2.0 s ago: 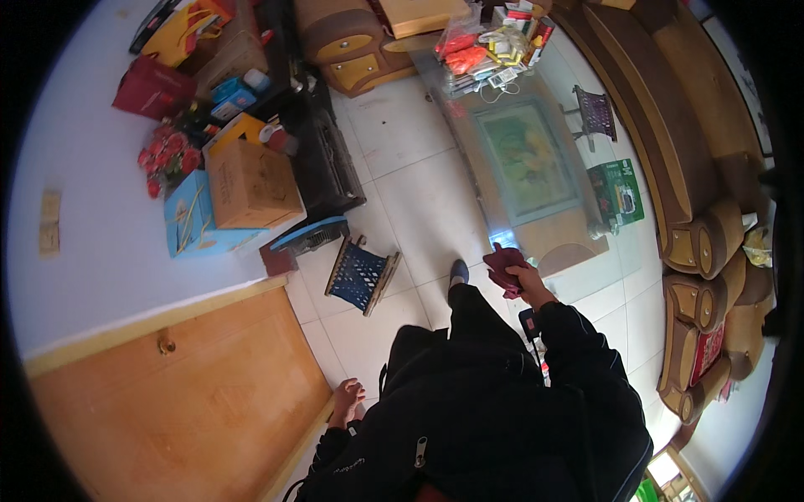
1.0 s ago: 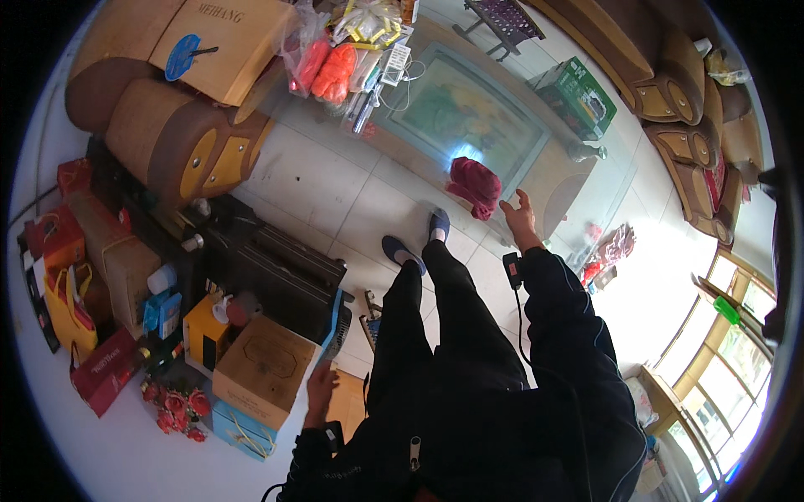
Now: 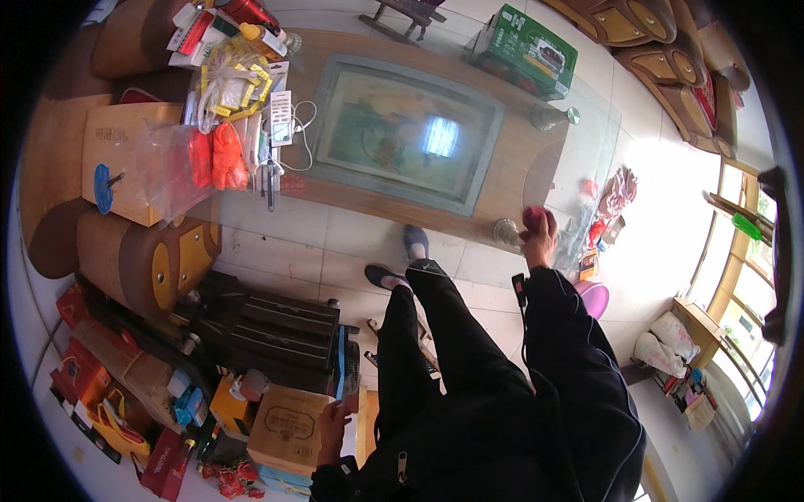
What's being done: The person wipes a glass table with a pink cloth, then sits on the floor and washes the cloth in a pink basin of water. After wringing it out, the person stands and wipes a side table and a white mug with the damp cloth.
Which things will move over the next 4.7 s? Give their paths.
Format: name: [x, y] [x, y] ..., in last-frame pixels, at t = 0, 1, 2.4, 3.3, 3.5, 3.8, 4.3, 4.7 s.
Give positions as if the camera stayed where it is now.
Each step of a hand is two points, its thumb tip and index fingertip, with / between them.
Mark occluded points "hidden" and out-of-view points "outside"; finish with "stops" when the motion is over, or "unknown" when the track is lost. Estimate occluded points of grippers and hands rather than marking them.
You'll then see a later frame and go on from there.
dark pink cloth: [535, 221] [503, 238] [510, 268] [565, 229] [572, 197] [503, 211] [558, 138] [409, 59]
left hand: [344, 409]/[342, 402] [334, 404]/[332, 396] [307, 398]/[307, 391] [336, 363]/[333, 353] [336, 351]/[333, 342] [337, 340]/[334, 332] [283, 318]/[283, 311] [286, 329]/[287, 326]
right hand: [535, 215]/[538, 210] [499, 243]/[501, 233] [505, 269]/[510, 257] [567, 235]/[575, 223] [573, 200]/[578, 194] [493, 218]/[490, 203] [550, 133]/[563, 129] [391, 66]/[385, 53]

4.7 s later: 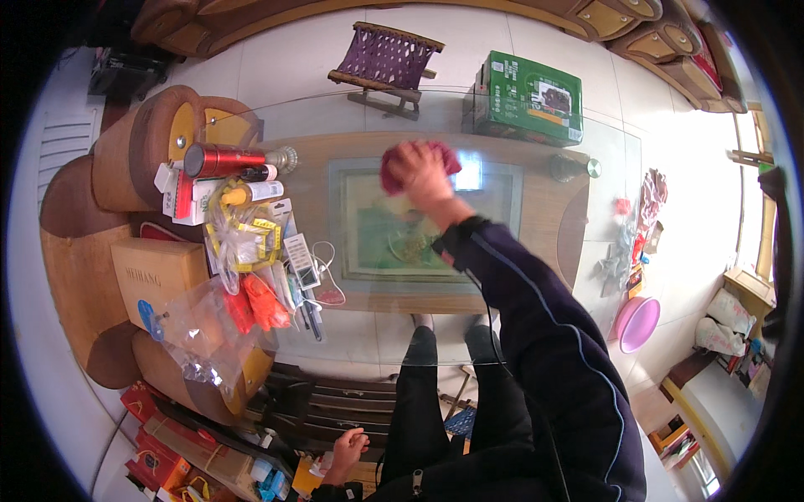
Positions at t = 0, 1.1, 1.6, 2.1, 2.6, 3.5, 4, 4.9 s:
dark pink cloth: [420, 164] [450, 320] [492, 180] [550, 321] [516, 335] [438, 329] [275, 360] [473, 384]
left hand: [362, 436]/[362, 430] [356, 434]/[357, 427] [352, 429]/[352, 423] [367, 436]/[366, 429] [402, 452]/[398, 443] [388, 468]/[386, 461] [388, 478]/[389, 472] [387, 443]/[380, 432]
right hand: [403, 177]/[393, 164] [448, 339]/[433, 330] [490, 200]/[487, 197] [546, 323]/[540, 317] [508, 345]/[502, 336] [431, 340]/[419, 332] [284, 373]/[279, 368] [477, 380]/[468, 368]

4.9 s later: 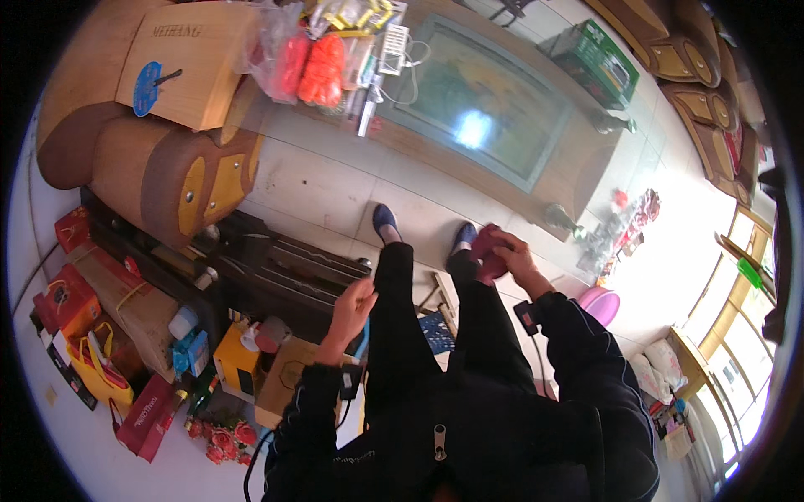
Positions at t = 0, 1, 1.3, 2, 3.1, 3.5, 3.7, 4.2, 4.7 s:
dark pink cloth: [490, 252] [254, 57] [275, 64] [310, 152] [482, 134] [572, 255] [564, 275] [587, 337] [605, 359]
left hand: [375, 298]/[372, 280] [253, 80]/[252, 57] [269, 89]/[278, 69] [328, 170]/[312, 144] [480, 153]/[488, 133] [561, 253]/[572, 254] [558, 274]/[566, 272] [599, 333]/[589, 329] [612, 355]/[608, 353]
right hand: [496, 249]/[490, 233] [413, 232]/[413, 232] [425, 252]/[426, 252] [459, 282]/[454, 278] [492, 349]/[489, 344] [492, 352]/[489, 347] [484, 362]/[482, 358] [547, 374]/[543, 367] [601, 367]/[602, 360]

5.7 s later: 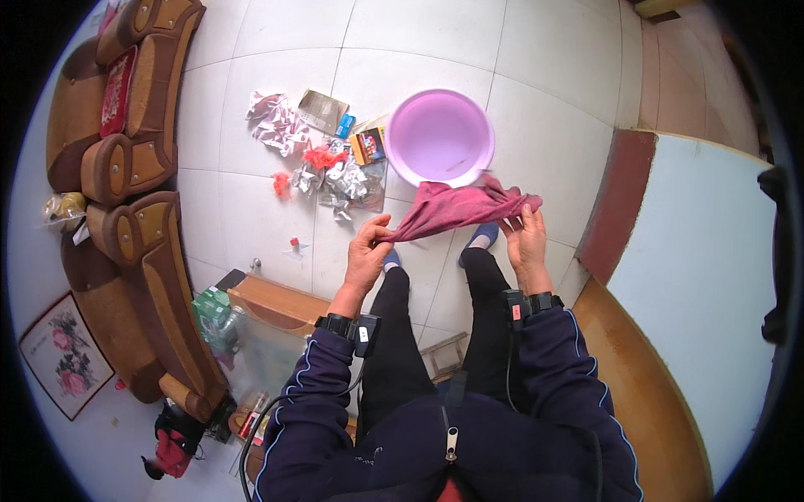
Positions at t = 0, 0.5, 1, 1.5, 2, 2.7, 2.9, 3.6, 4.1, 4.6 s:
dark pink cloth: [457, 207] [460, 158] [443, 147] [435, 144] [434, 154] [418, 147] [435, 153] [433, 160] [437, 153] [424, 148]
left hand: [390, 241]/[391, 234] [419, 198]/[421, 187] [418, 190]/[413, 172] [419, 150]/[415, 150] [427, 148]/[430, 145] [420, 141]/[424, 143] [425, 147]/[426, 146] [429, 152]/[432, 149] [424, 143]/[423, 142] [418, 139]/[430, 144]
right hand: [527, 205]/[521, 195] [499, 162]/[494, 155] [448, 164]/[458, 151] [433, 151]/[431, 145] [437, 140]/[433, 140] [424, 154]/[426, 144] [449, 146]/[450, 142] [438, 144]/[439, 144] [456, 145]/[457, 145] [417, 155]/[421, 153]

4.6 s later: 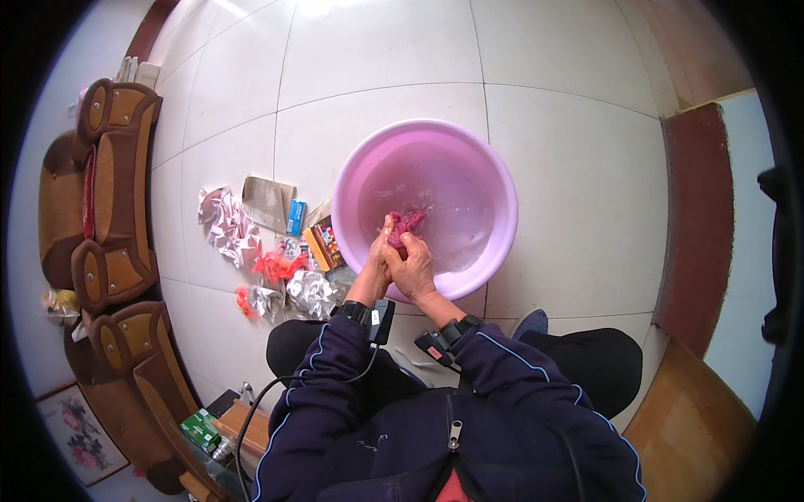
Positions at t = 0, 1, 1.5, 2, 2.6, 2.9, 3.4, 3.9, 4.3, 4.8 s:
dark pink cloth: [403, 231] [427, 233] [419, 238] [427, 229] [406, 231] [415, 238] [428, 230] [414, 232] [409, 229] [408, 225]
left hand: [392, 218]/[412, 221] [405, 226]/[411, 225] [414, 227]/[415, 220] [405, 222]/[406, 215] [394, 219]/[405, 220] [406, 227]/[409, 222] [402, 227]/[400, 223] [386, 219]/[400, 221] [395, 225]/[398, 216] [384, 214]/[393, 205]
right hand: [392, 245]/[401, 240] [435, 228]/[437, 220] [423, 213]/[429, 216] [452, 209]/[456, 210] [392, 240]/[399, 238] [420, 217]/[424, 215] [452, 211]/[457, 210] [388, 234]/[396, 231] [424, 207]/[427, 218] [428, 210]/[426, 208]

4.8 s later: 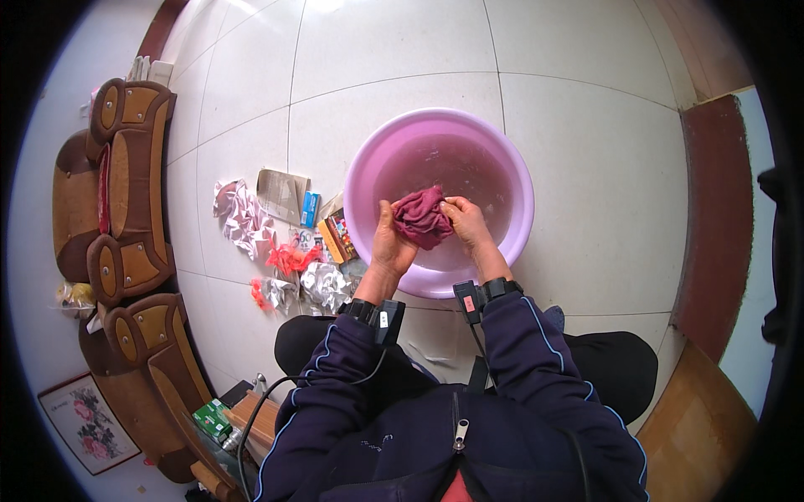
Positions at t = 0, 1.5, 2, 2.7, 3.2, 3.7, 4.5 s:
dark pink cloth: [422, 217] [421, 225] [422, 218] [415, 214] [420, 224] [410, 219] [406, 223]
left hand: [397, 205]/[407, 196] [421, 212]/[433, 209] [410, 216]/[424, 223] [410, 207]/[417, 207] [405, 209]/[422, 218] [404, 206]/[414, 210] [400, 205]/[419, 211]
right hand: [443, 202]/[441, 200] [437, 211]/[443, 206] [424, 226]/[426, 219] [421, 219]/[424, 209] [416, 231]/[421, 223] [410, 220]/[415, 211] [393, 234]/[402, 225]

